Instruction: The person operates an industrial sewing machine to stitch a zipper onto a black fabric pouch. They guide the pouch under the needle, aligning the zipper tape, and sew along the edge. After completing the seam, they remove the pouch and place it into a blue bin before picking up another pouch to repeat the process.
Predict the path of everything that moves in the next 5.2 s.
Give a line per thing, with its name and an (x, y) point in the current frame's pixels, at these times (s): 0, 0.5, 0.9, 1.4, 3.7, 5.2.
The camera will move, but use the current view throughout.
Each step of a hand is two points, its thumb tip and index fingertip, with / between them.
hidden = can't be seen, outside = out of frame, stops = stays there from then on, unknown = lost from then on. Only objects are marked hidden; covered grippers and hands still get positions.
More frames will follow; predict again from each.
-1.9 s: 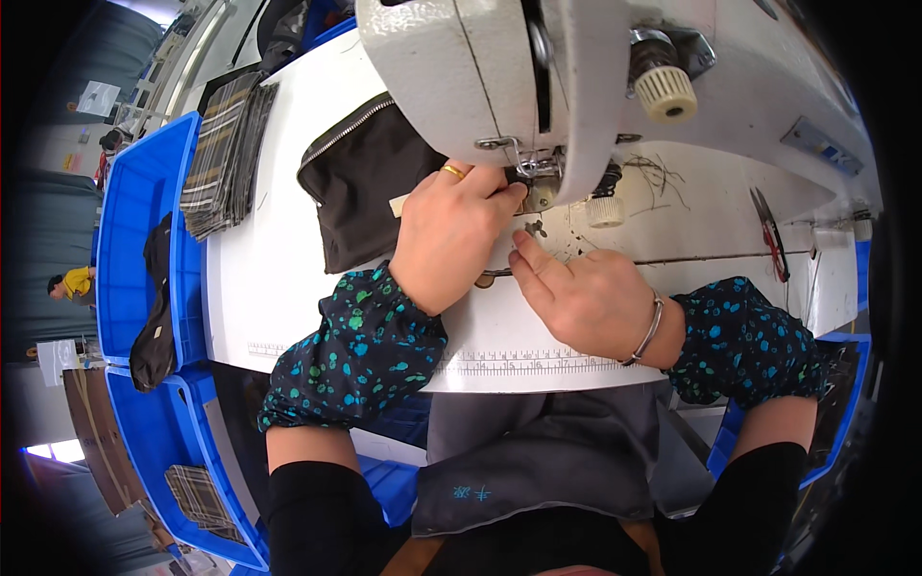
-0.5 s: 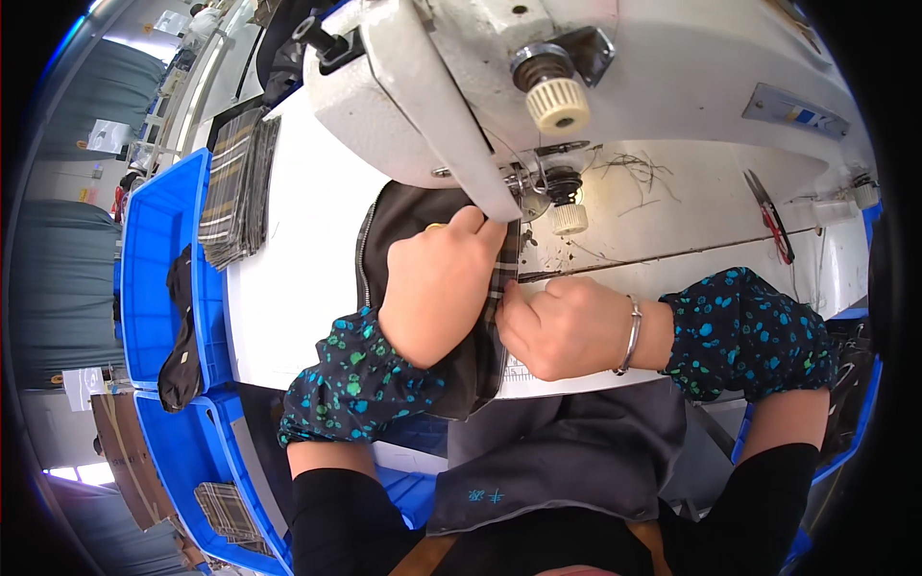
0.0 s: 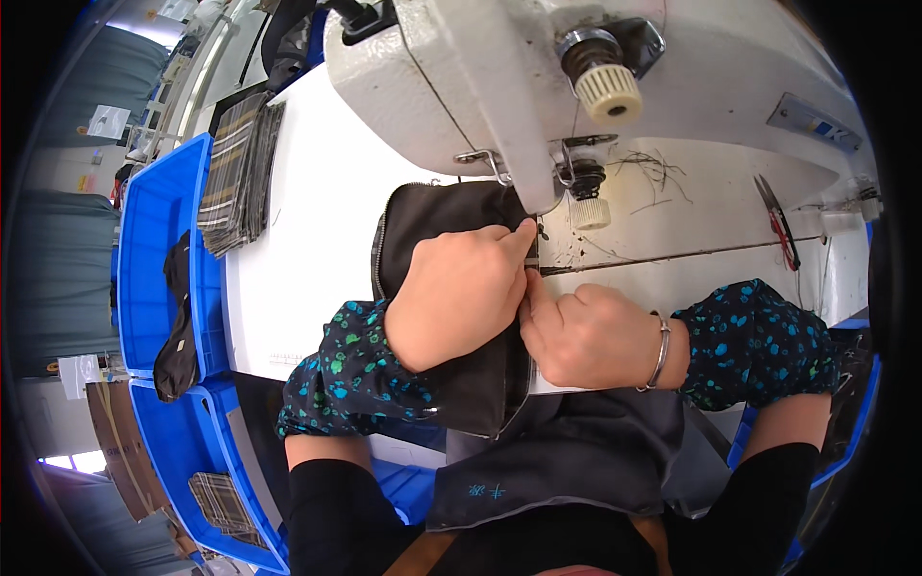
black zippered pouch: (458, 305) (461, 293) (458, 279) (454, 266) (449, 208) (410, 174)
left hand: (515, 264)/(526, 232) (526, 248)/(522, 217) (506, 310)/(529, 268) (509, 345)/(524, 271) (473, 291)/(493, 259) (493, 230)/(510, 205)
right hand: (550, 333)/(545, 302) (554, 305)/(552, 277) (555, 356)/(565, 333) (549, 330)/(547, 299) (536, 310)/(529, 290) (555, 266)/(566, 264)

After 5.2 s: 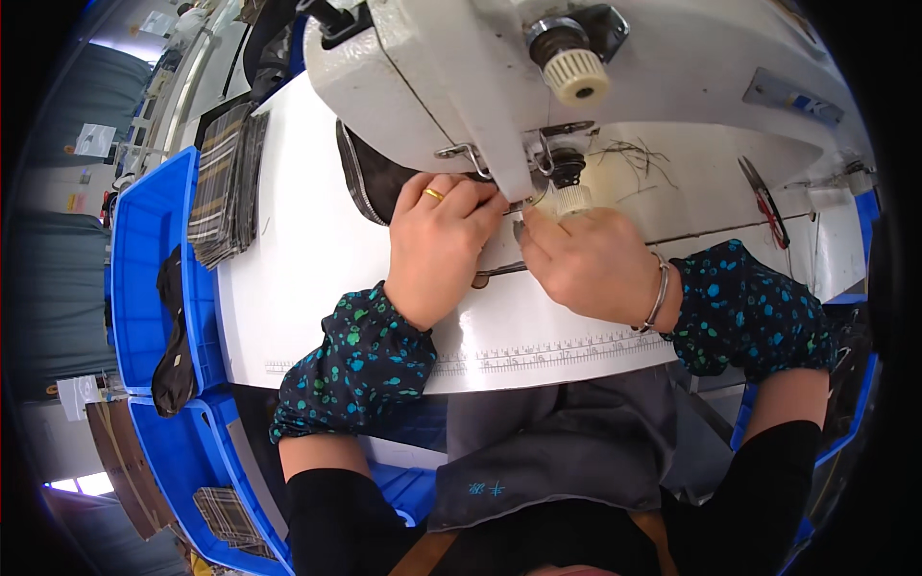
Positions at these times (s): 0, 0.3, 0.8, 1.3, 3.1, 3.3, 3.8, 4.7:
black zippered pouch: (396, 176) (388, 171) (386, 224) (777, 485) hidden hidden hidden hidden
plaid fabric panel: (222, 187) (222, 187) (222, 187) hidden (223, 180) (212, 191) (354, 307) (403, 282)
left hand: (481, 227)/(496, 201) (456, 205)/(491, 180) (456, 253)/(484, 220) (504, 386)/(506, 367) (238, 197)/(231, 205) (240, 197)/(232, 204) (420, 259)/(442, 258) (202, 227)/(198, 237)
right hand: (544, 259)/(556, 257) (543, 264)/(555, 262) (515, 239)/(535, 228) (707, 406)/(713, 362) (753, 308)/(753, 291) (728, 312)/(724, 297) (487, 394)/(462, 342) (555, 323)/(537, 290)

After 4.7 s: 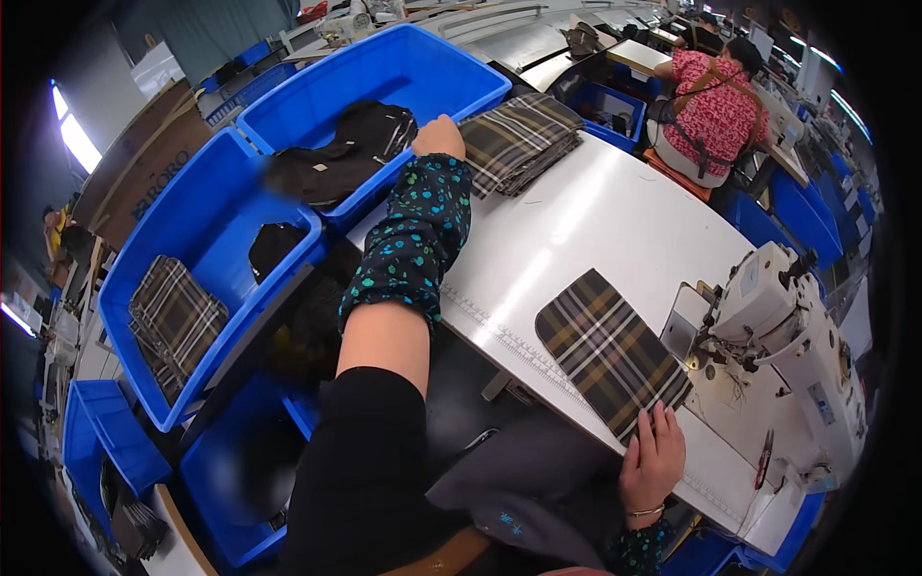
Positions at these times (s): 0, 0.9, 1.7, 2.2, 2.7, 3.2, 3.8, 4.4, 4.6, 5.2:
black zippered pouch: (320, 173) (295, 168) (443, 169) (572, 415) (514, 508) (521, 525) (600, 420) (605, 347) (608, 350) (612, 350)
plaid fabric panel: (612, 353) (612, 353) (612, 353) (612, 353) (612, 353) (612, 353) (612, 353) (612, 353) (612, 353) (669, 370)
left hand: (456, 130)/(442, 129) (248, 173)/(241, 184) (326, 92)/(333, 105) (528, 383)/(523, 337) (518, 538)/(527, 507) (530, 541)/(525, 536) (453, 386)/(479, 357) (648, 331)/(643, 299) (649, 350)/(636, 322) (669, 348)/(668, 340)
right hand: (634, 440)/(645, 414) (637, 426)/(645, 396) (630, 420)/(644, 388) (628, 415)/(610, 408) (566, 507)/(579, 493) (542, 551)/(551, 541) (659, 517)/(674, 506) (643, 416)/(646, 401) (638, 419)/(642, 403) (638, 424)/(645, 407)

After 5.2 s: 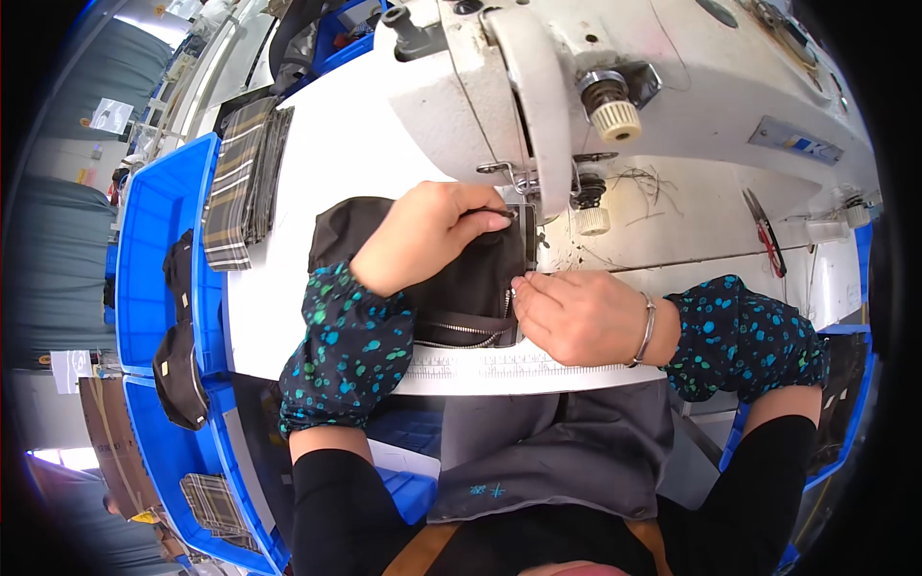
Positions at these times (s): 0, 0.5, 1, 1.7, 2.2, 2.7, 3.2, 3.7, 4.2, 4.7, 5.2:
black zippered pouch: (439, 281) (437, 290) (445, 287) (445, 288) (447, 287) (451, 282) (453, 274) (420, 234) (429, 243) stops
plaid fabric panel: (521, 245) hidden hidden hidden hidden (525, 324) (527, 322) (451, 317) (363, 310) (365, 305) (371, 308)
left hand: (500, 221)/(496, 210) (495, 233)/(488, 223) (503, 227)/(494, 212) (499, 212)/(491, 201) (501, 211)/(490, 194) (509, 202)/(501, 187) (508, 188)/(502, 170) (524, 280)/(513, 233) (517, 296)/(525, 265) (499, 286)/(518, 267) (507, 300)/(530, 274)
right hand: (541, 325)/(530, 303) (534, 288)/(534, 258) (546, 279)/(533, 257) (539, 287)/(528, 262) (540, 283)/(532, 261) (552, 275)/(544, 252) (555, 264)/(539, 232) (560, 257)/(544, 226) (556, 325)/(553, 301) stops

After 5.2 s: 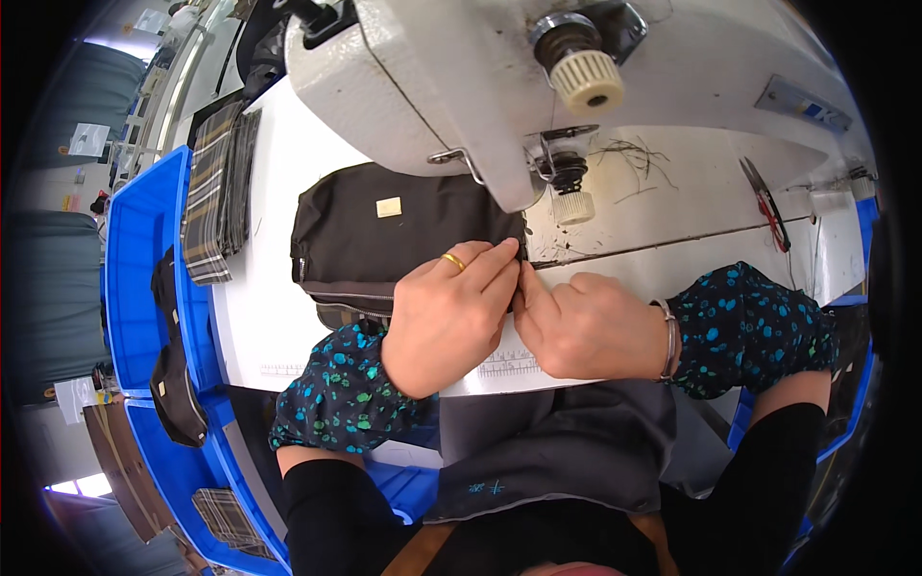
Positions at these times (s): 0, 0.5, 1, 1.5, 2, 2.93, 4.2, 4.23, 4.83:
black zippered pouch: (403, 238) (387, 217) (383, 206) (384, 212) (374, 211) (369, 231) (413, 275) (414, 273) (431, 293)
plaid fabric panel: (346, 315) (349, 294) (347, 279) (347, 279) (351, 281) hidden (470, 351) (471, 346) (473, 341)
left hand: (492, 292)/(513, 263) (494, 257)/(509, 225) (490, 251)/(505, 222) (481, 261)/(512, 226) (489, 241)/(503, 204) (491, 240)/(496, 212) (492, 236)/(501, 215) (489, 230)/(501, 209) (455, 210)/(440, 196)
right hand: (542, 318)/(543, 294) (541, 286)/(536, 260) (541, 273)/(531, 246) (536, 298)/(532, 274) (534, 263)/(533, 250) (531, 259)/(516, 242) (542, 264)/(542, 256) (542, 265)/(542, 255) (532, 243)/(527, 229)

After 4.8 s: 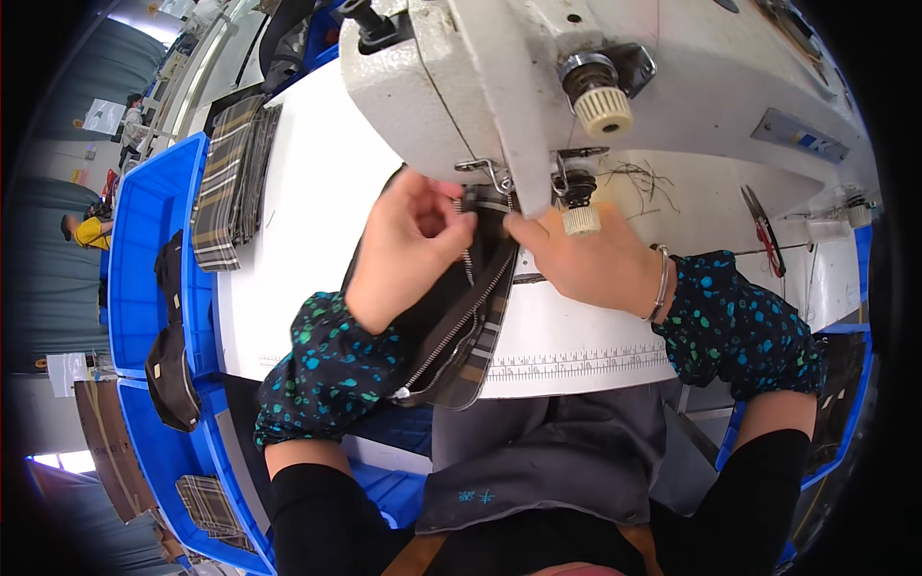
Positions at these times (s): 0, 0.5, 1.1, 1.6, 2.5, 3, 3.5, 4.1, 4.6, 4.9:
black zippered pouch: (439, 295) (420, 272) (430, 283) (436, 283) (428, 260) (439, 251) (411, 231) (403, 207) (394, 209) (400, 222)
plaid fabric panel: (475, 346) (476, 359) (495, 369) (491, 293) (491, 303) (498, 288) (471, 253) (477, 224) (466, 228) (465, 232)
left hand: (469, 218)/(455, 204) (493, 272)/(523, 243) (494, 255)/(523, 232) (491, 286)/(518, 262) (505, 253)/(518, 240) (492, 236)/(494, 207) (387, 163)/(366, 163) (476, 271)/(492, 251) (453, 287)/(486, 247) (484, 308)/(514, 280)
right hand: (539, 255)/(535, 242) (541, 281)/(548, 273) (541, 313)/(527, 288) (542, 348)/(540, 322) (542, 312)/(539, 286) (540, 279)/(537, 254) (532, 307)/(538, 295) (542, 285)/(530, 271) (560, 306)/(553, 282) (547, 324)/(545, 296)

